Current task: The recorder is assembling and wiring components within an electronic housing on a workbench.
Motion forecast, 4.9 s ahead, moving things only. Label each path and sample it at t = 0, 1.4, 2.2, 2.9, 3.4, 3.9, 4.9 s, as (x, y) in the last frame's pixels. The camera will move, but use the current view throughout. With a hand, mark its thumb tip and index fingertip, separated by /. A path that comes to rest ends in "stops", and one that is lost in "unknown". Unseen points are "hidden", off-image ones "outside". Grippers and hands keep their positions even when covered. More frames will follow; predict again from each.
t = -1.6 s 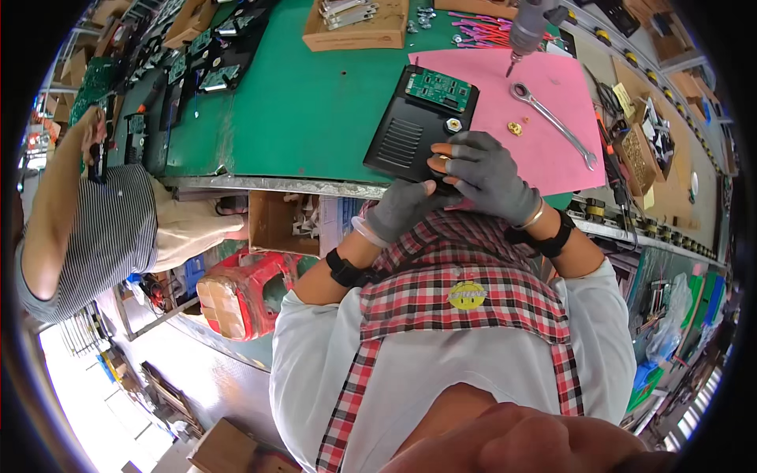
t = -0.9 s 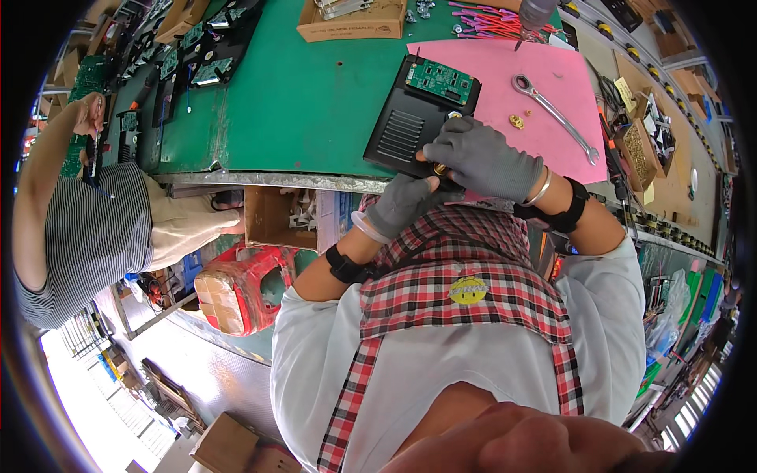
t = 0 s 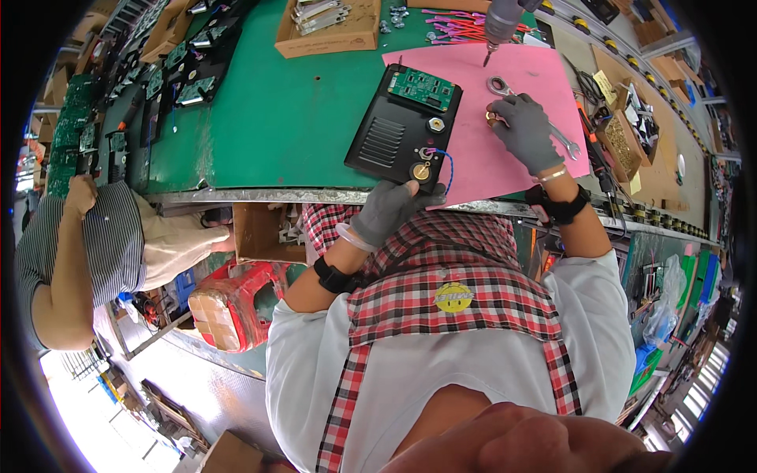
black housing panel with circuit board and blue wire: (405, 128) (399, 127) (404, 125) (412, 126) (409, 126) (413, 123) (425, 112)
silver ratchet wrench: (535, 116) (535, 116) (535, 116) (535, 116) (535, 116) (535, 116) (496, 158)
large brass nut: (420, 171) (422, 169) (422, 169) (427, 171) (427, 171) (424, 171) (457, 155)
left hand: (414, 184)/(429, 163) (416, 181)/(433, 159) (417, 181)/(435, 162) (425, 183)/(440, 175) (424, 183)/(437, 164) (419, 179)/(437, 178) (402, 136)/(401, 129)
right hand: (494, 122)/(494, 114) (435, 171)/(437, 154) (443, 174)/(438, 160) (437, 177)/(433, 163) (448, 162)/(446, 151) (434, 173)/(431, 162) (501, 162)/(499, 153)

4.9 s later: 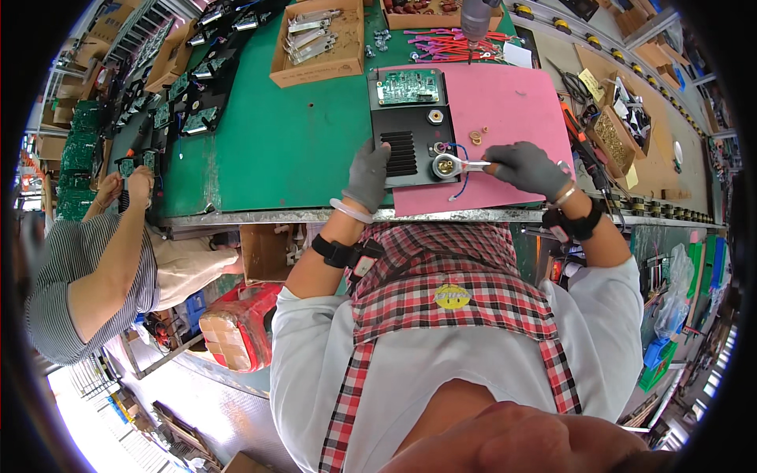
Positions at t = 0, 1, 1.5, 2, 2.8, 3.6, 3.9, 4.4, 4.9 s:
silver ratchet wrench: (485, 167) (486, 182) (537, 129) (522, 116) stops
flat brass washer: (477, 141) (477, 141) (477, 141) (477, 141) (484, 142) (443, 175) (444, 177) hidden hidden
brass hex nut: (474, 135) (474, 135) (474, 135) (474, 135) hidden hidden (481, 144) (443, 176) (442, 176)
left hand: (394, 153)/(394, 146) (386, 152)/(391, 147) (386, 153)/(384, 152) (304, 54)/(299, 54) (406, 185)/(406, 173) stops
right hand: (491, 170)/(489, 162) (487, 183)/(489, 178) (530, 143)/(536, 134) (508, 130)/(505, 117) (486, 146)/(482, 138) (453, 173)/(442, 157) (486, 153)/(482, 141) (448, 179)/(444, 166) (454, 186)/(461, 167)

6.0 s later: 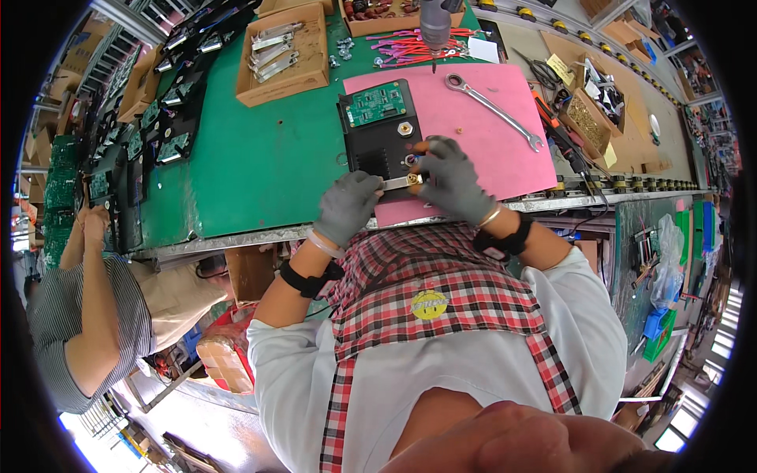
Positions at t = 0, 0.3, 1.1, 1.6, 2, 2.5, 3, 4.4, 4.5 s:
silver ratchet wrench: (496, 110) (496, 110) (496, 110) (496, 110) (496, 110) (496, 110) (496, 110) (465, 167) (463, 168)
small brass bolt: (459, 130) (460, 131) (412, 176) (410, 175) (413, 178) (414, 179) (415, 181) hidden hidden
left hand: (379, 192)/(379, 184) (379, 193)/(379, 185) (382, 190)/(382, 183) (382, 190)/(382, 181) (382, 190)/(382, 182) (381, 191)/(381, 183) (381, 191)/(381, 185) (375, 174)/(375, 166) (375, 174)/(376, 167)
right hand: (423, 177)/(420, 159) (464, 134)/(460, 121) (422, 183)/(417, 173) (414, 182)/(402, 166) (414, 183)/(409, 159) (430, 180)/(430, 165) (428, 196)/(432, 181) (466, 168)/(456, 160) (462, 170)/(455, 162)

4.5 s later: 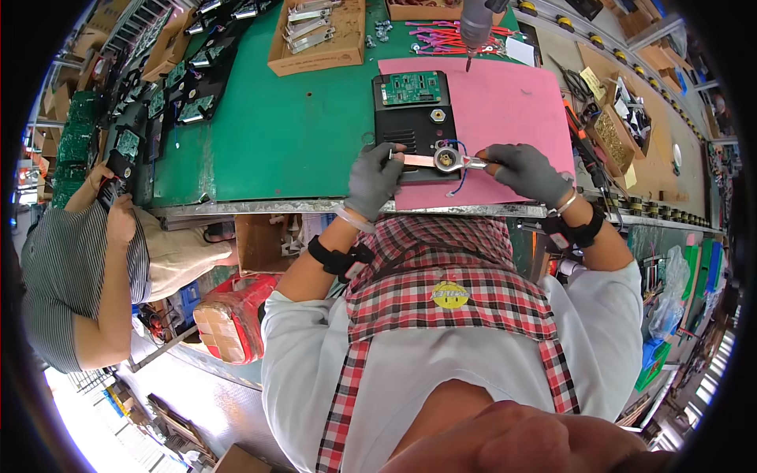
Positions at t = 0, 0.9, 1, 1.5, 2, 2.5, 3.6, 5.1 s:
silver ratchet wrench: (490, 164) (486, 146) (486, 145) (478, 193) (489, 175) (493, 159) (491, 180) (491, 122)
left hand: (401, 157)/(404, 151) (407, 154)/(410, 160) (410, 154)/(411, 160) (410, 160)/(415, 164) (411, 159)/(414, 163) (414, 160)/(416, 164) (415, 161)/(414, 170) (396, 153)/(398, 156)
right hand: (489, 166)/(482, 157) (489, 149)/(486, 145) (486, 151)/(485, 146) (473, 206)/(473, 188) (489, 180)/(489, 177) (498, 166)/(516, 172) (489, 185)/(494, 191) (490, 115)/(488, 107)

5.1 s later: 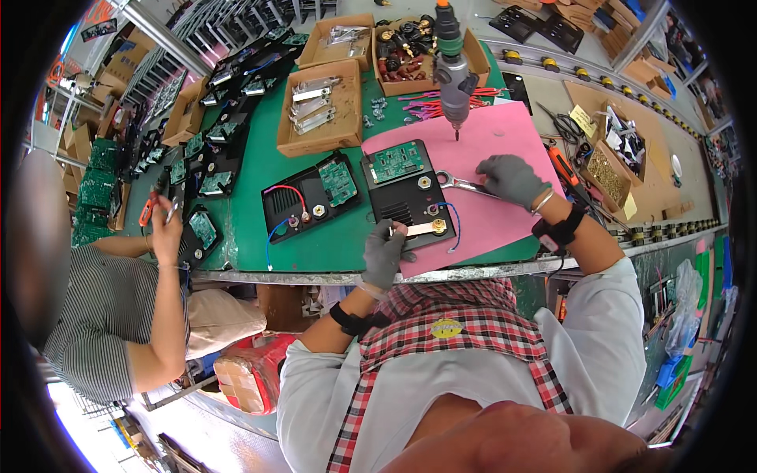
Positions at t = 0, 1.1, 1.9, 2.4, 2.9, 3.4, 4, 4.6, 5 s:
red terminal post: hidden (517, 74) (465, 209) (466, 191) (461, 156) (463, 157) (459, 157) (458, 158) (453, 154)
left hand: (403, 226)/(405, 228) (392, 232)/(377, 209) (456, 206)/(465, 212) (462, 184)/(469, 194) (454, 155)/(453, 162) (458, 153)/(464, 158) (453, 152)/(460, 157) (451, 153)/(457, 158) (451, 159)/(449, 164)
right hand: (486, 179)/(484, 172) (517, 68)/(509, 71) (472, 208)/(475, 193) (483, 188)/(477, 171) (473, 151)/(461, 142) (466, 152)/(458, 143) (471, 154)/(461, 142) (465, 156)/(457, 151) (461, 156)/(457, 152)

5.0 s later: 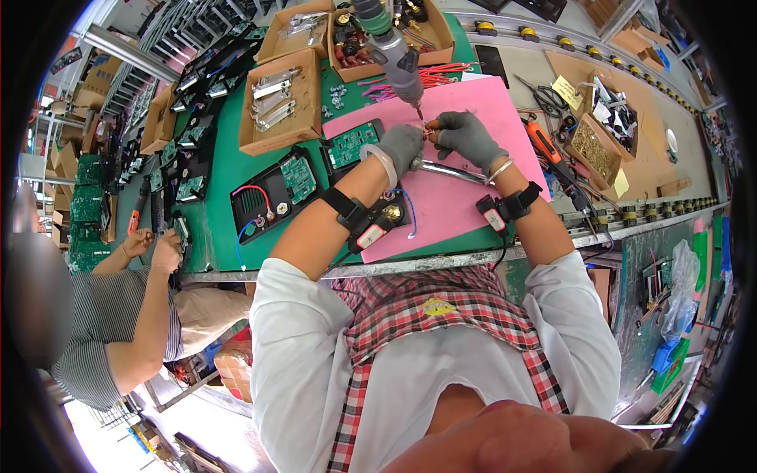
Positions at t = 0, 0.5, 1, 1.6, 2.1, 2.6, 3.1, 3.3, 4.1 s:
black housing panel with circuit board and blue wire: (363, 171) (363, 171) (368, 185) (364, 219) hidden hidden hidden hidden hidden
red terminal post: (423, 134) (346, 194) (362, 249) hidden hidden hidden hidden hidden hidden
red insulating cap: (433, 135) (446, 137) (443, 139) (443, 139) (451, 137) (391, 197) (384, 214) stops
left hand: (421, 139)/(420, 144) (338, 186)/(347, 200) (355, 242)/(365, 249) (376, 219)/(404, 211) unknown
right hand: (431, 135)/(428, 131) (450, 136)/(448, 124) (407, 175)/(409, 163) (404, 214)/(408, 202) (459, 132)/(456, 125) (416, 202)/(402, 196) (408, 217)/(396, 211) (405, 216)/(399, 212) (410, 209)/(404, 203)

